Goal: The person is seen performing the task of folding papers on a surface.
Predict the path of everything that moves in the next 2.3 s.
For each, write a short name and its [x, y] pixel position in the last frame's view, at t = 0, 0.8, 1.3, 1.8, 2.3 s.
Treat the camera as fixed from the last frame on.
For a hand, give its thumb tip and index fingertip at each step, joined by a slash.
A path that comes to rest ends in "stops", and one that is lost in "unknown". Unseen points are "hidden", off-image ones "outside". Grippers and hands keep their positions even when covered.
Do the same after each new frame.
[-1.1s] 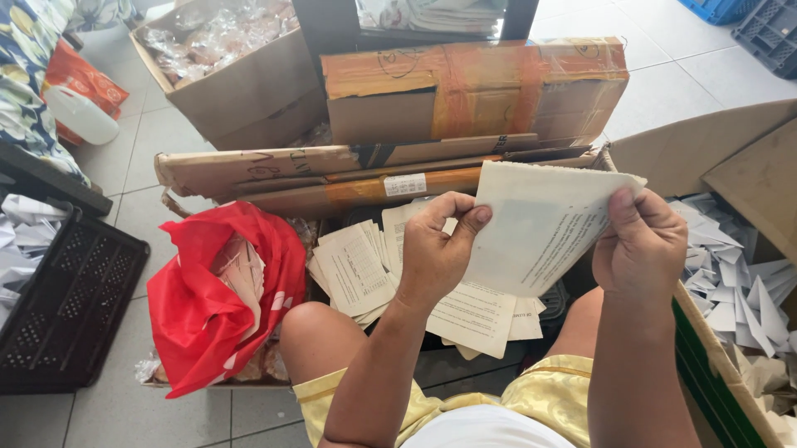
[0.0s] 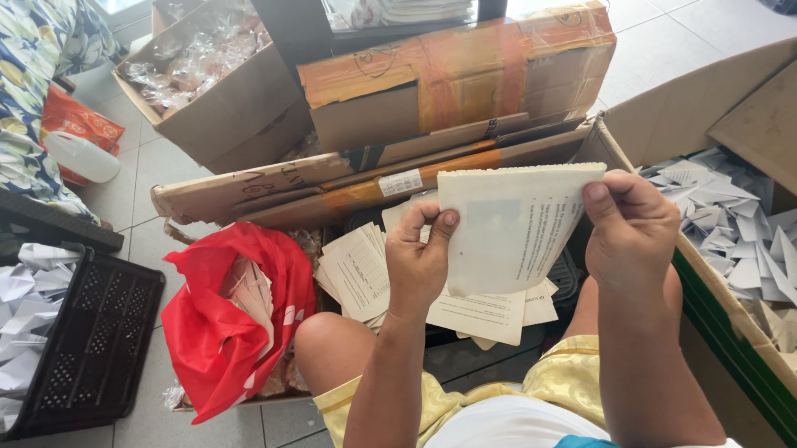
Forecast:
printed book page with sparse text: [508, 228] [314, 190] [343, 267] [348, 272] [340, 276]
printed book page with a dense paragraph: [479, 311] [479, 311] [479, 311] [449, 272] [453, 254]
left hand: [452, 214]/[456, 218] [210, 171]/[187, 160] [378, 283]/[373, 279] [393, 297]/[386, 297] [472, 259]/[467, 230]
right hand: [593, 187]/[596, 179] [496, 251]/[498, 259] [499, 305]/[499, 281] [480, 346]/[470, 326] [488, 236]/[492, 241]

